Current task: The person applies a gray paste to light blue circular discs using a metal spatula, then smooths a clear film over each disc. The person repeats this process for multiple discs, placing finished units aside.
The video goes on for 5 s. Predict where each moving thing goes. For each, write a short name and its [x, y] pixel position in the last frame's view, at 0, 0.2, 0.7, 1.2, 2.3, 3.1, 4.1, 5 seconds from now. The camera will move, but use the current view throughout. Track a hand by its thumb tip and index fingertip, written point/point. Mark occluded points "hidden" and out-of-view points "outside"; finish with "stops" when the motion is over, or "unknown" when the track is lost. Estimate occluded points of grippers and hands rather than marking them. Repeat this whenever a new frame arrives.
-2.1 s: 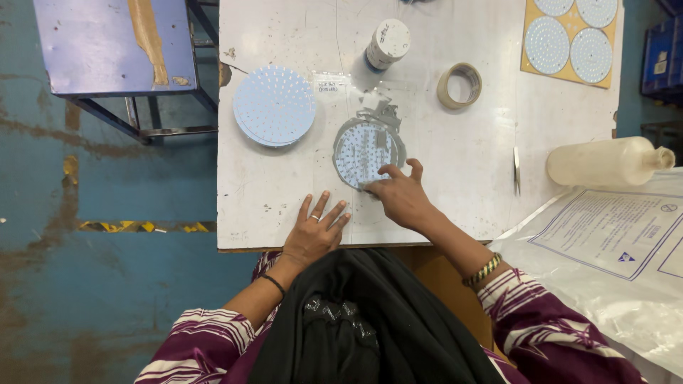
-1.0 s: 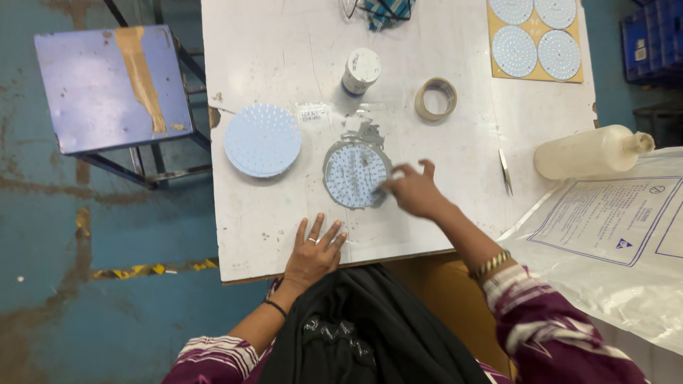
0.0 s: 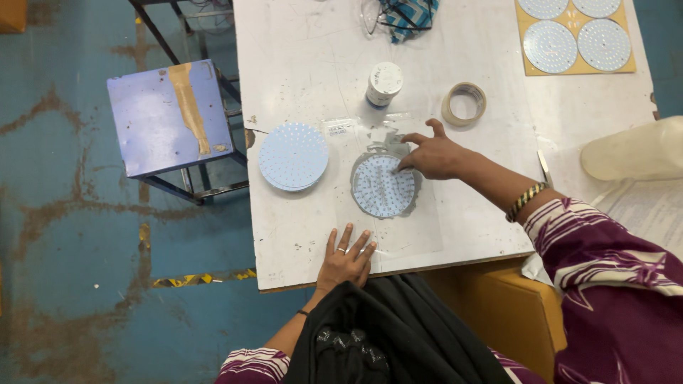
dark flat metal spatula: [399, 170] [411, 185] [406, 168] [356, 189] [373, 203] [379, 155] [383, 173] [395, 166]
right hand: [421, 163]/[401, 173] [425, 185]/[413, 190] [414, 175]/[404, 178] [371, 188]/[357, 190] [386, 203]/[372, 204] [393, 150]/[377, 160] [398, 170]/[379, 178] [405, 163]/[395, 169]

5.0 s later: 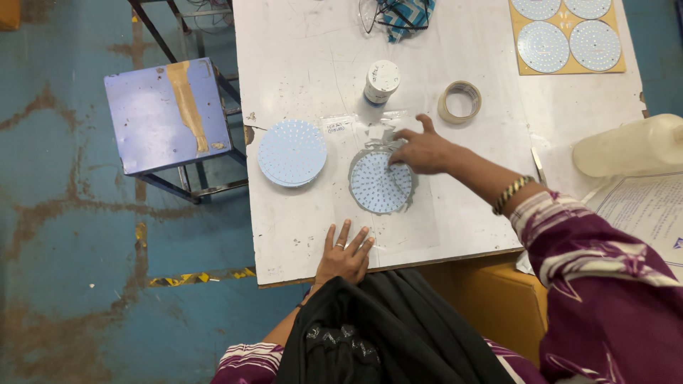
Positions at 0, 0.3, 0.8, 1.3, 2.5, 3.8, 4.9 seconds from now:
dark flat metal spatula: [394, 164] [406, 194] [404, 154] [383, 122] [375, 129] stops
light blue circular disc: [382, 181] [382, 181] [382, 181] [382, 181] [415, 188] [518, 113] [518, 113]
light blue circular disc: [292, 151] [292, 151] [292, 151] [292, 151] [292, 151] [292, 151] [283, 166]
clear plastic stencil film: [381, 179] [381, 179] [381, 179] [379, 184] [421, 166] [431, 176] [375, 198]
left hand: [365, 255]/[370, 238] [365, 257]/[371, 240] [366, 255]/[369, 241] [368, 253]/[364, 250] [387, 192]/[390, 185] [395, 228]/[397, 223] [357, 276]/[355, 274]
right hand: [403, 162]/[393, 168] [425, 193]/[408, 196] [412, 158]/[404, 135] [387, 127]/[391, 71] [338, 208]/[352, 182] [460, 188]/[460, 175] [306, 160]/[320, 156]

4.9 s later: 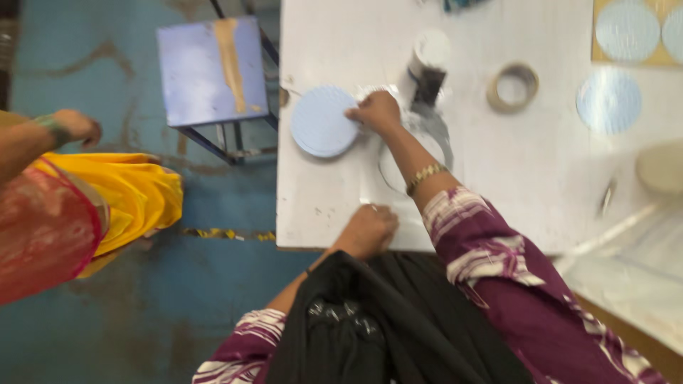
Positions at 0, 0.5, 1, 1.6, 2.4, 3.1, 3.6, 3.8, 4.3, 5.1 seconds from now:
light blue circular disc: [324, 121] [440, 159] [448, 184] [422, 159] [410, 149] stops
clear plastic stencil film: [414, 156] [401, 174] [435, 133] [411, 142] [411, 146] stops
left hand: [388, 233]/[387, 231] [372, 236]/[379, 229] [402, 175]/[406, 168] [383, 217]/[398, 200] [385, 220]/[397, 206] stops
right hand: [347, 115]/[362, 112] [461, 186]/[485, 158] [458, 210]/[475, 194] [429, 190]/[455, 159] [423, 177]/[452, 144] [423, 177]/[447, 160] stops

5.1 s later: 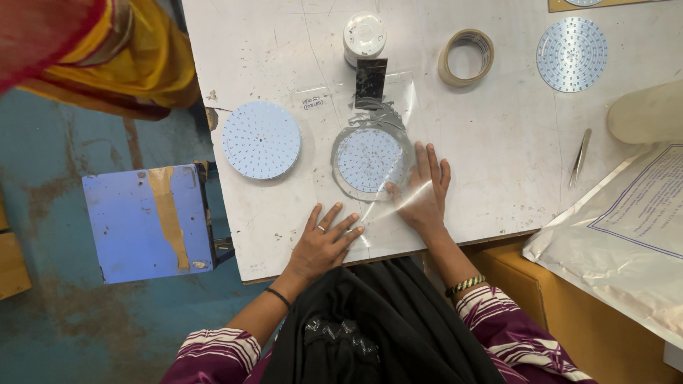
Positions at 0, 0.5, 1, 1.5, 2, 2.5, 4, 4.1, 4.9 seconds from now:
right hand: [388, 186]/[410, 168] [389, 186]/[410, 169] [388, 186]/[409, 171] [390, 183]/[409, 171] [389, 182]/[409, 167] [407, 180]/[410, 162] [414, 174]/[413, 151] [414, 175]/[411, 151] [402, 173]/[410, 156]

